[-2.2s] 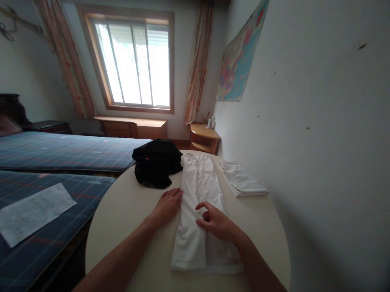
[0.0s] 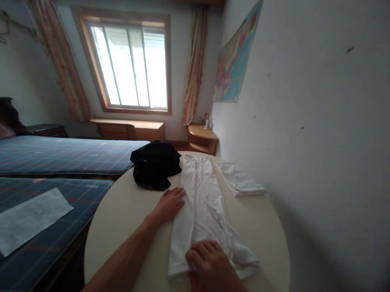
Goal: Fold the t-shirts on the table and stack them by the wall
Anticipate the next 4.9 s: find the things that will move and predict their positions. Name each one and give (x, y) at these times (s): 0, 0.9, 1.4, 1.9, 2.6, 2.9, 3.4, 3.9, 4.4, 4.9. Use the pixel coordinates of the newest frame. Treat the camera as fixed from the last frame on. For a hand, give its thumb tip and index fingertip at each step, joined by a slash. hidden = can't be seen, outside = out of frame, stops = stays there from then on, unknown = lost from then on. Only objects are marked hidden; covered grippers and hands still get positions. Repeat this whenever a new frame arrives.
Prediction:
white garment: (201, 203) (201, 200) (203, 200) (203, 200) (201, 199) (201, 194) stops
left hand: (182, 201)/(186, 193) (189, 203)/(198, 203) (195, 188)/(192, 188) (196, 183)/(194, 185) (199, 202)/(196, 190) (197, 193)/(196, 185) (212, 235)/(221, 229) (222, 229)/(224, 228) (208, 249)/(216, 251) (207, 251)/(215, 254)
right hand: (190, 279)/(188, 260) (197, 216)/(201, 219) (194, 234)/(196, 231) (197, 230)/(196, 230) (207, 214)/(206, 198) (206, 208)/(207, 196) (213, 203)/(212, 207) (214, 199)/(211, 202) (212, 204)/(210, 205) (206, 202)/(202, 203)

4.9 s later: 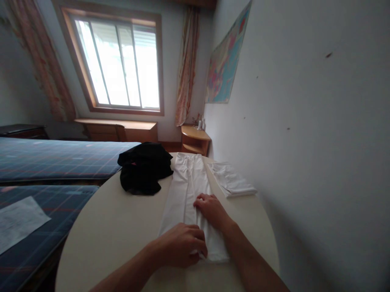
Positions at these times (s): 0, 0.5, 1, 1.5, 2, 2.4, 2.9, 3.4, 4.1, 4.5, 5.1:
white garment: (191, 197) (190, 198) (191, 197) (190, 198) (190, 198) (190, 198) (191, 198) (195, 207) stops
left hand: (198, 259)/(205, 261) (196, 262)/(202, 263) (200, 251)/(205, 255) (183, 230)/(191, 233) (175, 245)/(184, 247) (180, 240)/(189, 243) (186, 255)/(195, 258) (184, 222)/(190, 219) (176, 209)/(179, 196) (177, 208)/(180, 195) (177, 206)/(179, 195)
right hand: (197, 205)/(194, 207) (200, 203)/(193, 199) (206, 202)/(203, 202) (198, 213)/(195, 209) (198, 211)/(194, 209) (198, 211)/(194, 209) (198, 215)/(195, 210) (198, 209)/(197, 211) (189, 202)/(191, 204) (193, 203)/(193, 199) (196, 223)/(193, 214)

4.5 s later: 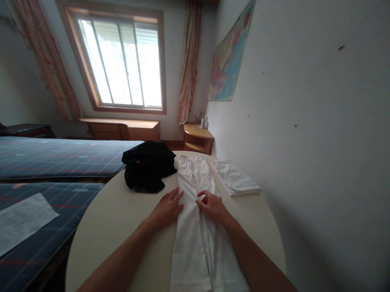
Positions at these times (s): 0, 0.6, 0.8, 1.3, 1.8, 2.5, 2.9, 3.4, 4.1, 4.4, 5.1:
left hand: (181, 206)/(183, 192) (181, 204)/(183, 193) (183, 206)/(185, 194) (182, 209)/(184, 194) (190, 229)/(198, 228) (196, 244)/(201, 248) (195, 256)/(203, 217) (197, 263)/(205, 220) (197, 238)/(208, 223) (205, 237)/(207, 237) (203, 274)/(218, 243)
right hand: (197, 201)/(197, 197) (200, 221)/(197, 212) (200, 230)/(201, 219) (194, 237)/(195, 232) (204, 229)/(199, 228) (196, 207)/(192, 201) (194, 184)/(190, 180) (191, 175)/(191, 171) (197, 178)/(194, 177) (196, 178)/(194, 180) (194, 181)/(194, 175)

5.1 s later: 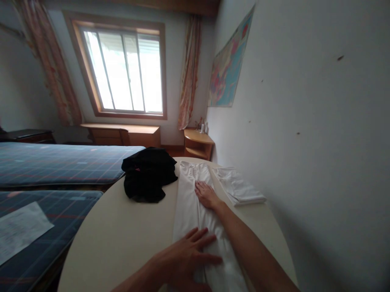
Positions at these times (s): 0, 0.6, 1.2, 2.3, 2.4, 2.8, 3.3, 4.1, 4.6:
white garment: (197, 213) (197, 216) (201, 224) (202, 231) (202, 233) (201, 218) (198, 215) (199, 251) (202, 258)
left hand: outside/(223, 261) outside/(229, 263) outside outside outside (180, 203)/(182, 203) (179, 265)/(189, 241) (171, 248)/(175, 235) (173, 277)/(177, 265)
right hand: (195, 189)/(195, 183) (195, 193)/(195, 187) outside/(201, 255) outside outside (222, 209)/(220, 207) (214, 263)/(204, 244) (223, 256)/(217, 248) (235, 291)/(228, 273)

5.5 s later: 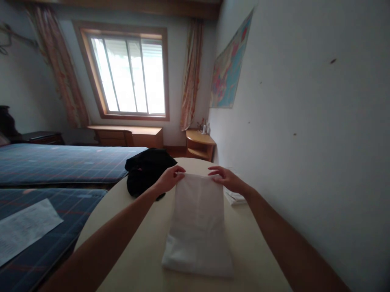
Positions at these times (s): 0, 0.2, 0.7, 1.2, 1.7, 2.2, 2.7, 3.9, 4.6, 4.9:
white garment: (199, 223) (197, 228) (196, 224) (197, 225) (196, 225) (195, 224) (195, 246) (196, 242) (196, 225) (196, 235)
left hand: (185, 177)/(184, 174) (182, 189)/(182, 180) (178, 191)/(178, 181) (173, 220)/(170, 211) (166, 238)/(166, 226) (184, 245)/(184, 220) (189, 227)/(191, 209) (179, 200)/(179, 192) (180, 196)/(179, 192) (175, 227)/(176, 222)
right hand: (213, 180)/(208, 172) (210, 190)/(206, 179) (209, 192)/(206, 182) (218, 226)/(223, 231) (227, 255)/(231, 261) (202, 270)/(197, 233) (197, 240)/(195, 219) (211, 200)/(210, 199) (216, 194)/(217, 191) (221, 226)/(222, 222)

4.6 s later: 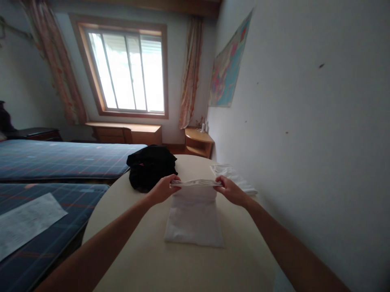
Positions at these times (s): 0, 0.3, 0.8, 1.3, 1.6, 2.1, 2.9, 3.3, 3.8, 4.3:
white garment: (195, 213) (195, 222) (195, 225) (195, 227) (192, 227) (191, 227) (197, 227) (211, 209) (224, 175) (229, 179)
left hand: (181, 188)/(180, 184) (177, 215)/(177, 210) (170, 240)/(174, 240) (176, 234)/(181, 231) (187, 213)/(189, 199) (187, 218)/(184, 203) (187, 201)/(188, 195) (182, 200)/(184, 194) (183, 205)/(185, 197) (183, 206)/(185, 198)
right hand: (214, 187)/(215, 184) (218, 213)/(219, 210) (228, 248)/(221, 242) (213, 236)/(207, 227) (191, 211)/(189, 198) (194, 225)/(198, 205) (195, 206)/(196, 206) (210, 191)/(209, 189) (223, 161)/(225, 159) (227, 172)/(231, 169)

